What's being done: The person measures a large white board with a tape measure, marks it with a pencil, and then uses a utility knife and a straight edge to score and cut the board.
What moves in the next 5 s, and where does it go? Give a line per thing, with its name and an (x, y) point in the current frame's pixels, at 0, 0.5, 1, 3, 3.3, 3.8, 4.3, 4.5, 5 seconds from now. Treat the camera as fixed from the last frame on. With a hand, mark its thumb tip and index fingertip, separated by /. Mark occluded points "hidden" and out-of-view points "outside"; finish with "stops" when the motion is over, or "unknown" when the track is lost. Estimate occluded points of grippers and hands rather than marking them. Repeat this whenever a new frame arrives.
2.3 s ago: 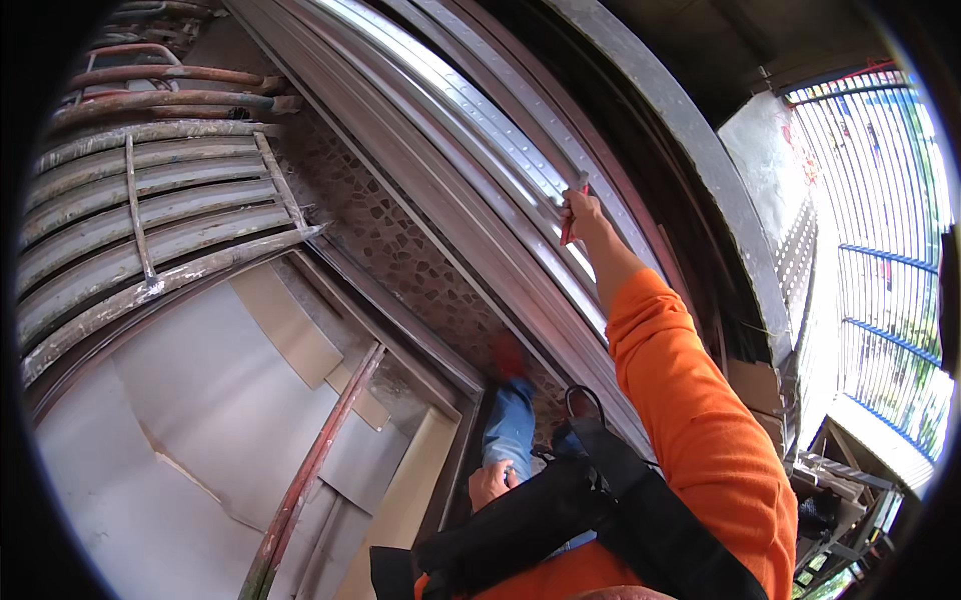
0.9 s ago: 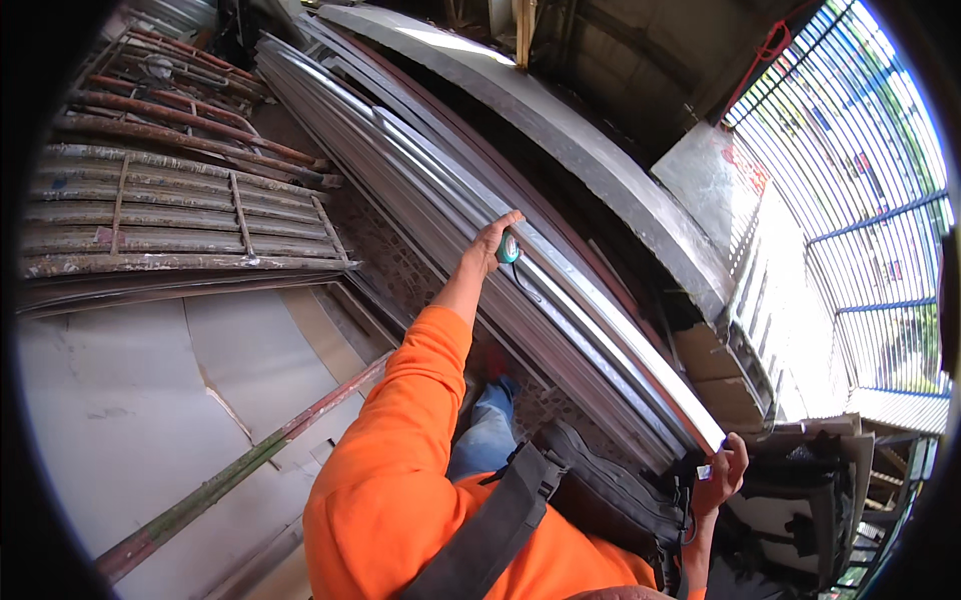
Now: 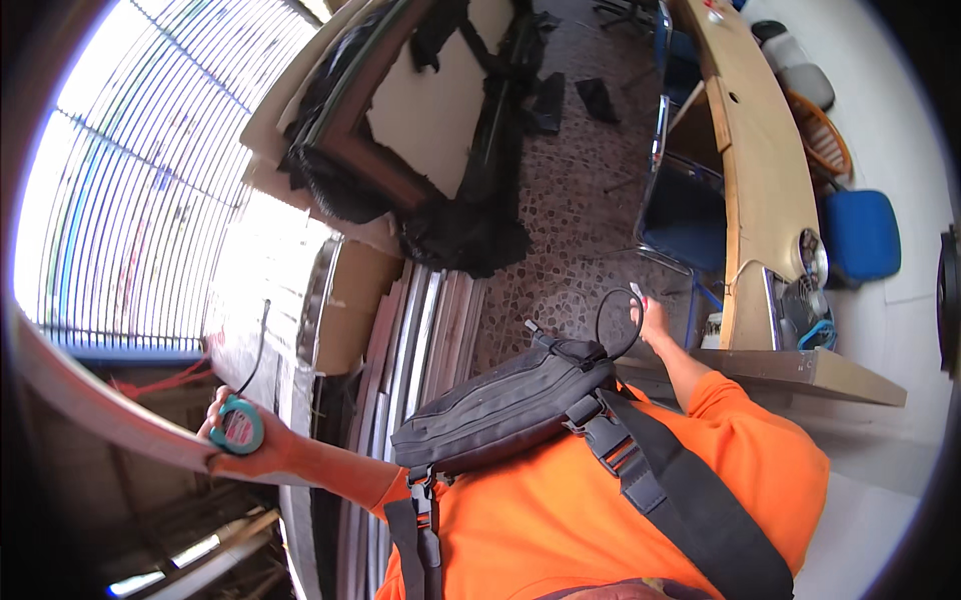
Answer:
long silver metal straight edge: (165, 439) (140, 113) outside outside outside outside outside outside outside
teal and pink tape measure: (237, 427) (260, 43) hidden hidden hidden hidden hidden hidden outside
red utility knife: (640, 300) (627, 246) (604, 103) outside outside outside outside outside outside
left hand: (208, 470)/(209, 435) (209, 24)/(216, 21) outside outside outside outside outside outside outside
right hand: (634, 310)/(633, 303) (619, 246)/(623, 248) (595, 104)/(592, 103) outside outside outside outside outside outside

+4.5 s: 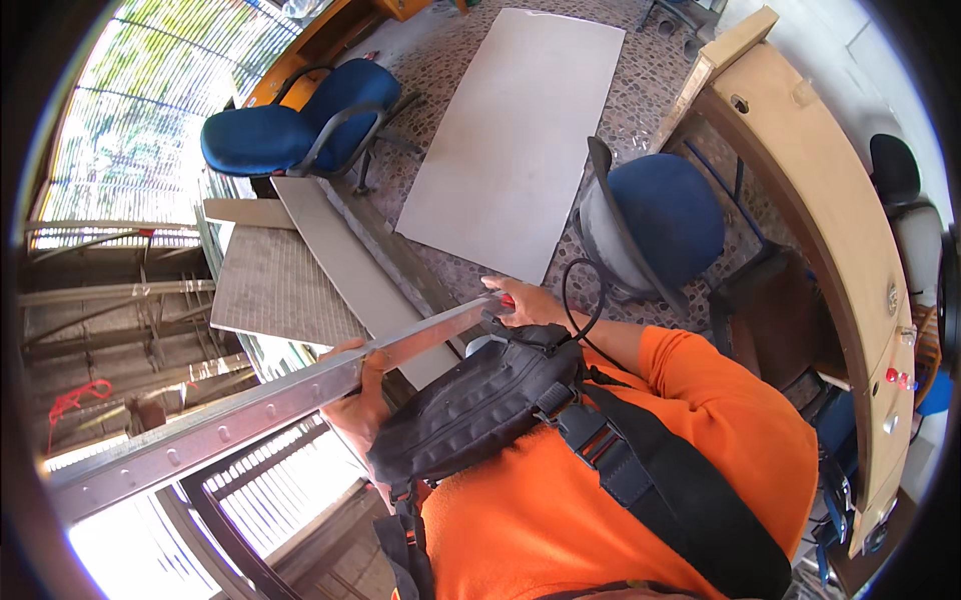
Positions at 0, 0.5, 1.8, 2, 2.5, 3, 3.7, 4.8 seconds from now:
long silver metal straight edge: (330, 378) (263, 260) (453, 16) (480, 37) (488, 83) (512, 105) (514, 120) (514, 120)
teal and pink tape measure: hidden (246, 245) outside (451, 12) (477, 61) (502, 81) (452, 77) (548, 88)
red utility knife: (505, 300) (416, 213) hidden hidden (433, 134) (474, 167) (463, 114) (492, 156)
left hand: (377, 354)/(357, 342) (242, 211)/(241, 208) outside (473, 1)/(466, 10) (496, 59)/(489, 61) (521, 84)/(514, 85) (462, 85)/(457, 89) (548, 98)/(551, 98)
right hand: (496, 322)/(487, 280) (403, 225)/(406, 200) (476, 133)/(490, 130) (453, 143)/(468, 141) (432, 132)/(446, 132) (470, 166)/(482, 167) (462, 116)/(463, 119) (493, 149)/(501, 151)

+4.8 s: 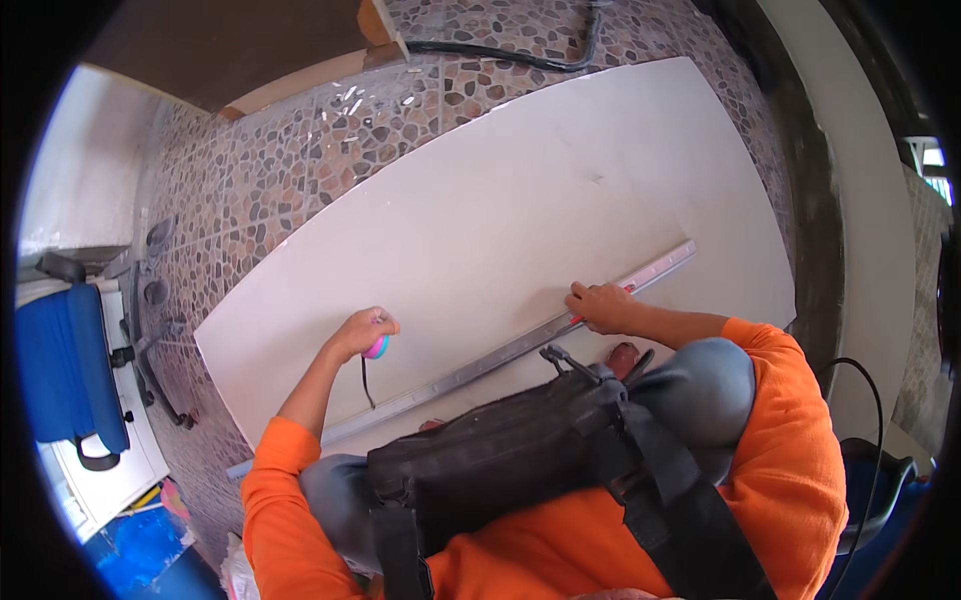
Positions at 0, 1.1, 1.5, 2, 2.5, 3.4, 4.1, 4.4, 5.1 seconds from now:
teal and pink tape measure: (375, 346) (462, 266) (581, 229) (551, 240) (585, 230) (362, 382) (365, 386) (376, 388) (471, 211)
red utility knife: (601, 304) (538, 300) stops
left hand: (395, 326)/(389, 327) (433, 283)/(421, 271) (277, 353)/(276, 355) (360, 344)/(369, 333) (279, 369)/(285, 359) (334, 333)/(354, 352) (340, 338)/(357, 358) (350, 338)/(365, 362) (498, 181)/(478, 205)
right hand: (583, 319)/(574, 303) (479, 283)/(451, 253) (598, 215)/(591, 212) (546, 250)/(546, 243) (593, 242)/(583, 235) (715, 157)/(731, 143) (735, 174)/(753, 166) (722, 156)/(732, 150) (755, 201)/(763, 202)

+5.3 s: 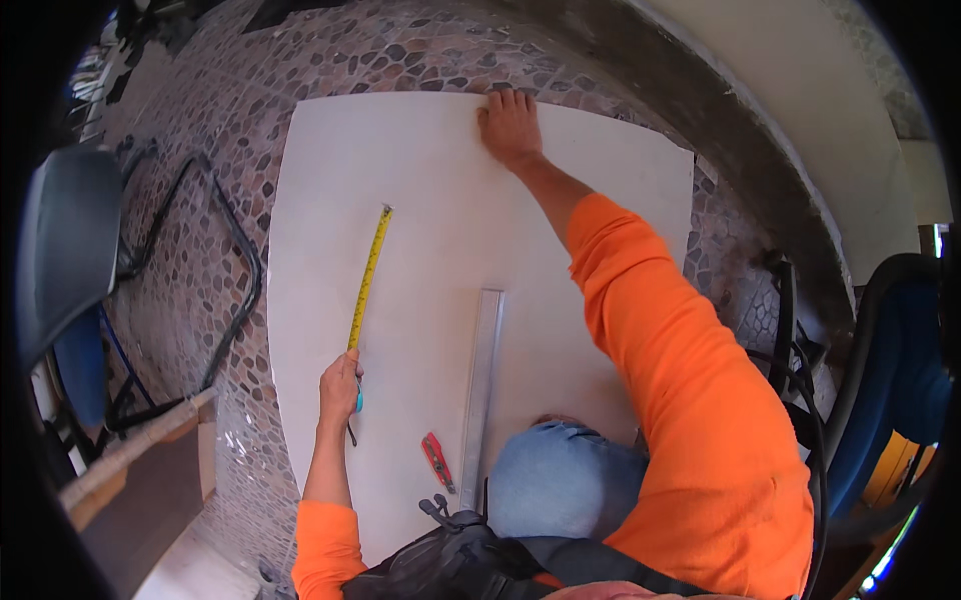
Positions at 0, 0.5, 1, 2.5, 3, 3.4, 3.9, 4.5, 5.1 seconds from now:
teal and pink tape measure: (356, 399) (352, 372) (356, 374) (395, 430) (352, 437) (355, 426) (358, 419) (357, 418) (555, 268)
left hand: (351, 354)/(358, 377) (354, 360)/(359, 376) (363, 359)/(365, 372) (360, 394)/(384, 404) (348, 423)/(347, 428) (351, 422)/(356, 430) (352, 426)/(356, 432) (311, 412)/(336, 397) (290, 422)/(316, 395)
right hand: (488, 110)/(500, 99) (478, 119)/(482, 96) (480, 124)/(484, 99) (458, 262)/(442, 229) (345, 256)/(329, 233) (313, 201)/(286, 190) (300, 204)/(282, 197) (351, 422)/(339, 406) (533, 265)/(537, 265)

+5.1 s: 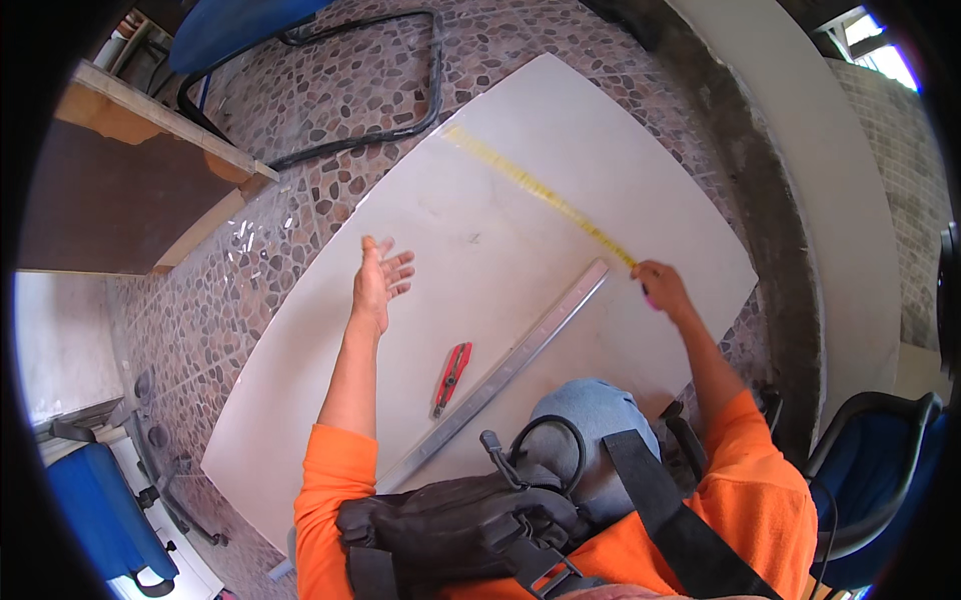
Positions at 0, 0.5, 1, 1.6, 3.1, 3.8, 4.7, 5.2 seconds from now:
teal and pink tape measure: (649, 285) (643, 213) (706, 269) (707, 266) (711, 274) stops
red utility knife: (451, 376) (451, 376) (454, 373) (473, 284) (616, 221) (641, 227) stops
left hand: (371, 237)/(396, 243) (413, 325)/(410, 329) (462, 364)/(439, 356) (459, 268)/(448, 265) (598, 235)/(582, 242) (622, 242)/(607, 238) stops
right hand: (639, 271)/(635, 277) (635, 196)/(635, 207) (689, 261)/(696, 260) (689, 264)/(692, 263) (687, 274)/(691, 275) stops

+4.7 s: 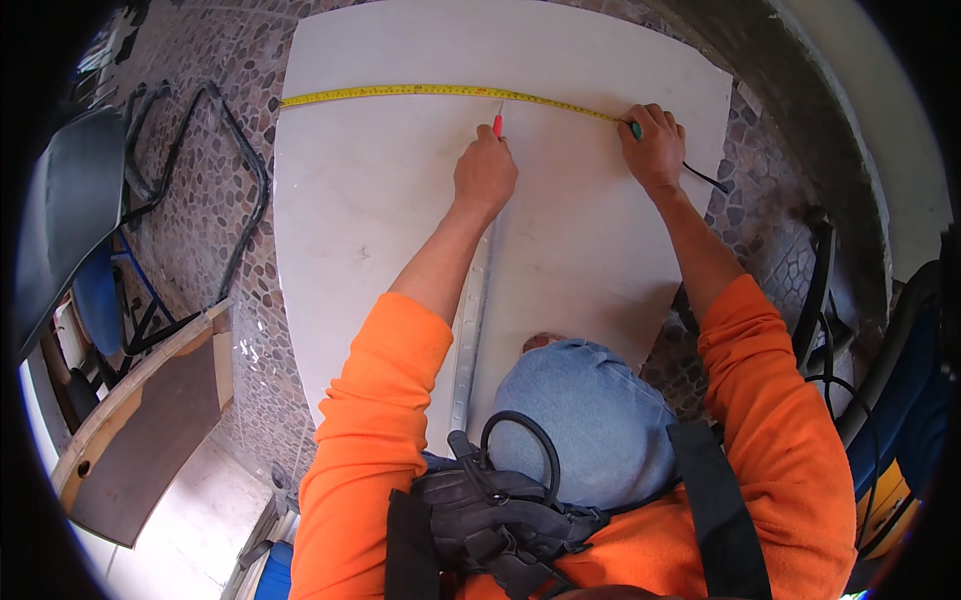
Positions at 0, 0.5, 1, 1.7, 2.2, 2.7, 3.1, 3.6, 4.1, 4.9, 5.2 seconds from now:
long silver metal straight edge: (459, 405) (459, 405) (459, 405) (459, 405) (459, 405) (459, 405) (459, 405) (459, 405) (459, 405) (457, 374) (471, 372)
teal and pink tape measure: (635, 129) (635, 129) (635, 129) (639, 118) (530, 217) (424, 321) (350, 292) (275, 344) (256, 336) stops
red utility knife: (497, 126) (498, 121) (497, 122) (357, 342) (476, 486) (492, 472) (481, 472) (452, 482) (403, 371) (490, 243) (488, 280)
left hand: (504, 141)/(490, 145) (503, 138)/(488, 140) (500, 141)/(484, 144) (367, 354)/(362, 353) (481, 493)/(486, 491) (491, 470)/(496, 469) (480, 471)/(484, 468) (444, 466)/(451, 457) (424, 450)/(408, 441) (470, 453)/(448, 442) (464, 472)/(444, 462)
right hand: (623, 122)/(629, 122) (624, 122)/(629, 121) (625, 122)/(629, 120) (630, 109)/(635, 106) (623, 107)/(611, 91) (397, 275)/(403, 267) (329, 280)/(346, 276) (288, 320)/(294, 311) (416, 371)/(401, 370) (517, 246)/(488, 236) (511, 277)/(490, 269)

